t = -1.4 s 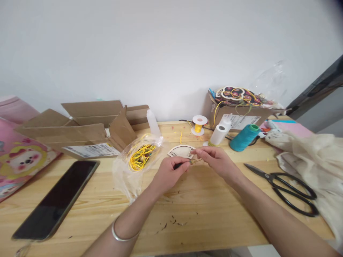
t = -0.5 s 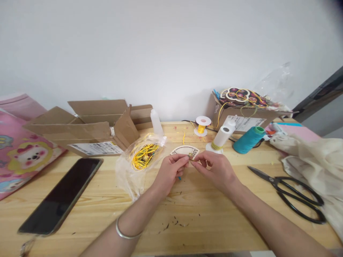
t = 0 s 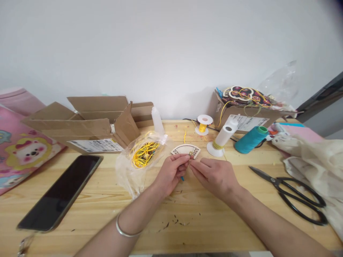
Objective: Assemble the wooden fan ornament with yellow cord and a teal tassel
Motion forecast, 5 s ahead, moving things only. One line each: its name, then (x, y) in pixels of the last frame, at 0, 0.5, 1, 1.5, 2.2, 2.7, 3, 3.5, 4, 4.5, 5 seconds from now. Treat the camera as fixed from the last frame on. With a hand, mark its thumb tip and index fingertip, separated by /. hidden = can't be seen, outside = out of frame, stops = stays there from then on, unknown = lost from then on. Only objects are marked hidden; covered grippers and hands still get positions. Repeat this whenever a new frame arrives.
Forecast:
teal tassel with thin yellow cord: (185, 169) (184, 168) (184, 168) (185, 168) (186, 167) (188, 164) (188, 163) (188, 163) (180, 157) (187, 162) (186, 163)
left hand: (190, 156)/(193, 159) (190, 157)/(193, 159) (190, 156)/(192, 158) (192, 157)/(194, 163) (194, 162)/(197, 167) (197, 166)/(201, 164) (194, 162)/(197, 169) (194, 162)/(196, 167) (186, 153)/(187, 160) (193, 161)/(194, 168) (193, 163)/(195, 170)
right hand: (195, 165)/(192, 166) (194, 169)/(191, 170) (192, 169)/(190, 171) (197, 160)/(194, 161) (197, 161)/(196, 162) (197, 162)/(198, 163) (198, 161)/(197, 158) (199, 161)/(196, 163) (198, 163)/(194, 160) (197, 161)/(190, 158) (199, 163)/(192, 162)

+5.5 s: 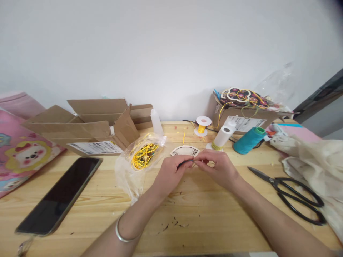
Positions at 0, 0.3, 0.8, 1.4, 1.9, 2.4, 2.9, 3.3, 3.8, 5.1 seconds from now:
left hand: (191, 162)/(196, 159) (190, 162)/(196, 162) (191, 164)/(195, 167) (192, 163)/(195, 165) stops

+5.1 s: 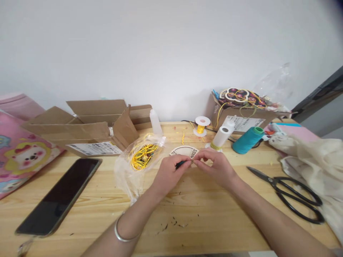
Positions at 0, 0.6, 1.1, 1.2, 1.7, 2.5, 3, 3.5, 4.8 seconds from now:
left hand: (190, 162)/(193, 164) (188, 158)/(190, 160) (187, 157)/(189, 160) (187, 157)/(189, 160) (192, 163)/(193, 165) (191, 166)/(195, 167) (194, 170)/(196, 174) (189, 160)/(190, 161) (188, 157)/(189, 159)
right hand: (195, 161)/(194, 163) (203, 156)/(200, 157) (187, 165)/(188, 159) (187, 166)/(186, 161) (196, 162)/(190, 163) (195, 162)/(193, 164) (194, 163)/(195, 165) (191, 163)/(191, 165) (188, 166)/(190, 164)

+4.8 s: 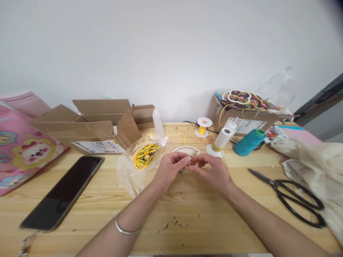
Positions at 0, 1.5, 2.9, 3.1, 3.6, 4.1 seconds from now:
left hand: (191, 157)/(191, 160) (191, 159)/(192, 164) (192, 159)/(192, 160) (194, 164)/(196, 163) (194, 167)/(196, 169) (193, 164)/(195, 165)
right hand: (190, 166)/(192, 165) (198, 162)/(195, 165) (196, 162)/(194, 166) (197, 161)/(195, 163) (197, 162)/(198, 165) (195, 167)/(194, 167)

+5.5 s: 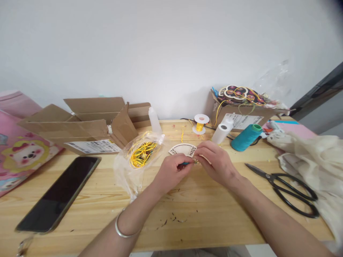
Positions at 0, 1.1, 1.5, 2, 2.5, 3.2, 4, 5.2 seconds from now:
teal tassel with thin yellow cord: (187, 163) (181, 156) (182, 158) (182, 158) (185, 163) (183, 158) stops
left hand: (192, 164)/(195, 164) (187, 155)/(187, 156) (188, 156)/(189, 158) (187, 156)/(189, 158) (190, 163)/(193, 164) (189, 158)/(189, 158) (190, 160)/(191, 160) (188, 156)/(188, 156)
right hand: (197, 156)/(195, 159) (200, 154)/(197, 154) (190, 160)/(188, 161) (193, 159)/(190, 162) (195, 157)/(194, 161) (195, 153)/(194, 156) (195, 159)/(194, 162) (195, 160)/(193, 159)

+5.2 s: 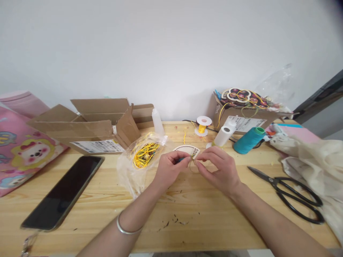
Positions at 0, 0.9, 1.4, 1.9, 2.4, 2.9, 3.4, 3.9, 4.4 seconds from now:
left hand: (191, 158)/(191, 158) (191, 162)/(192, 161) (190, 161)/(193, 162) (190, 158)/(190, 158) (190, 157)/(191, 158) (193, 162)/(195, 161) (195, 166)/(198, 168) (194, 164)/(195, 162) (194, 158)/(196, 165)

